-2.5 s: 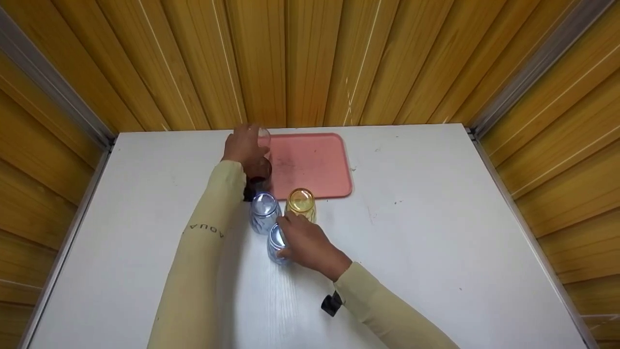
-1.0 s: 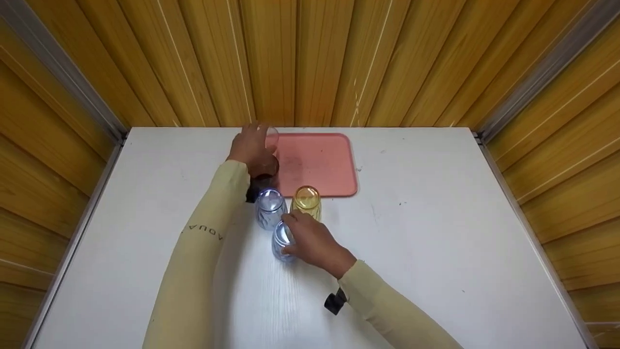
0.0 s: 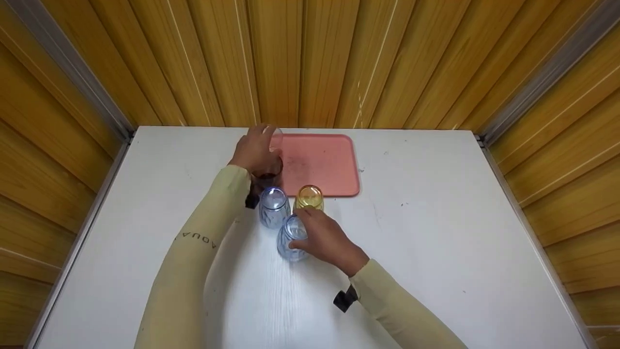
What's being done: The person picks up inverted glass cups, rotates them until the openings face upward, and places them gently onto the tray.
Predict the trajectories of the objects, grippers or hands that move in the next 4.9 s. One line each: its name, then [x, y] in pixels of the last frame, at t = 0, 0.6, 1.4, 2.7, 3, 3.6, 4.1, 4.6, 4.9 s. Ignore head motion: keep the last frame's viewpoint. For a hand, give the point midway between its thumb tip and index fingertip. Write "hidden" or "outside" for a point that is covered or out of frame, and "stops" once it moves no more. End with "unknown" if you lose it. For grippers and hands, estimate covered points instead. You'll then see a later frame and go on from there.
blue glass cup: [292, 239] [291, 237] [291, 230] [294, 222] [295, 219] [300, 211] [305, 206] [310, 202] [312, 198]
left hand: [284, 143] [283, 146] [282, 151] [284, 156] [284, 158] [287, 165] [290, 168] [289, 173] [288, 177]
right hand: [296, 231] [296, 229] [296, 224] [301, 214] [303, 212] [310, 205] [317, 199] [321, 196] [324, 192]

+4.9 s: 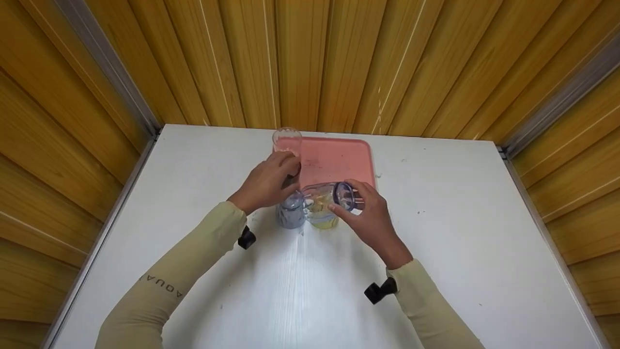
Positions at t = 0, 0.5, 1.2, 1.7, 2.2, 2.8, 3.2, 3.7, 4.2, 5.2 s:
left hand: [306, 179] [309, 181] [316, 188] [320, 192] [324, 193] [325, 194] [324, 195] [324, 197] [324, 202] [326, 206]
right hand: [341, 196] [346, 192] [349, 189] [349, 188] [349, 188] [350, 188] [349, 188] [344, 192] [339, 203] [337, 210]

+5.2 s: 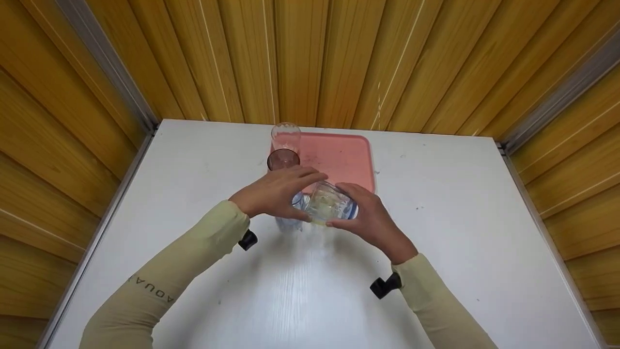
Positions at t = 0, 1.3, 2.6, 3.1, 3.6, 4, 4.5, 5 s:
blue glass cup: [329, 203] [332, 193] [330, 193] [335, 189] stops
left hand: [325, 202] [333, 190] [341, 192] [336, 190] [337, 193] stops
right hand: [335, 207] [340, 201] [338, 197] [344, 194] [347, 192] [345, 193] [349, 190] [348, 189]

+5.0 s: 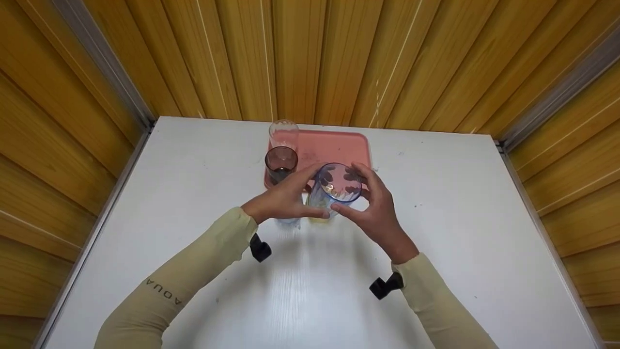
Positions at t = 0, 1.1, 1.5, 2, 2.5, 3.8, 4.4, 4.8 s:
blue glass cup: [334, 188] [334, 189] [332, 192] [331, 197] [332, 200] [340, 199] [344, 198] [347, 197]
left hand: [339, 195] [334, 198] [334, 201] [333, 205] [332, 207] [323, 201] [306, 199] [303, 199]
right hand: [346, 186] [348, 187] [346, 192] [342, 200] [338, 208] [344, 209] [348, 206] [350, 206]

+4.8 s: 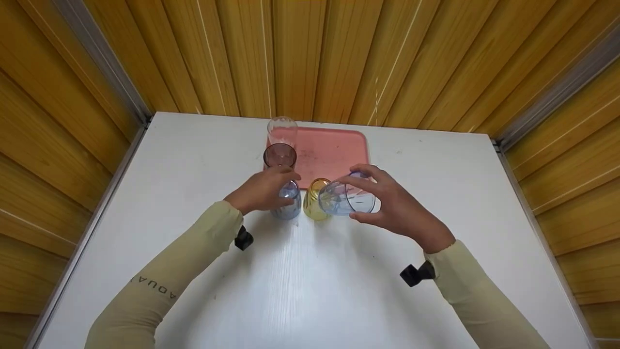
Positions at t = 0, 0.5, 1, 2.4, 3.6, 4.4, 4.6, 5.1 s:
blue glass cup: [347, 195] [350, 193] [354, 188] [359, 174] stops
right hand: [350, 203] [352, 200] [356, 194] [359, 178] stops

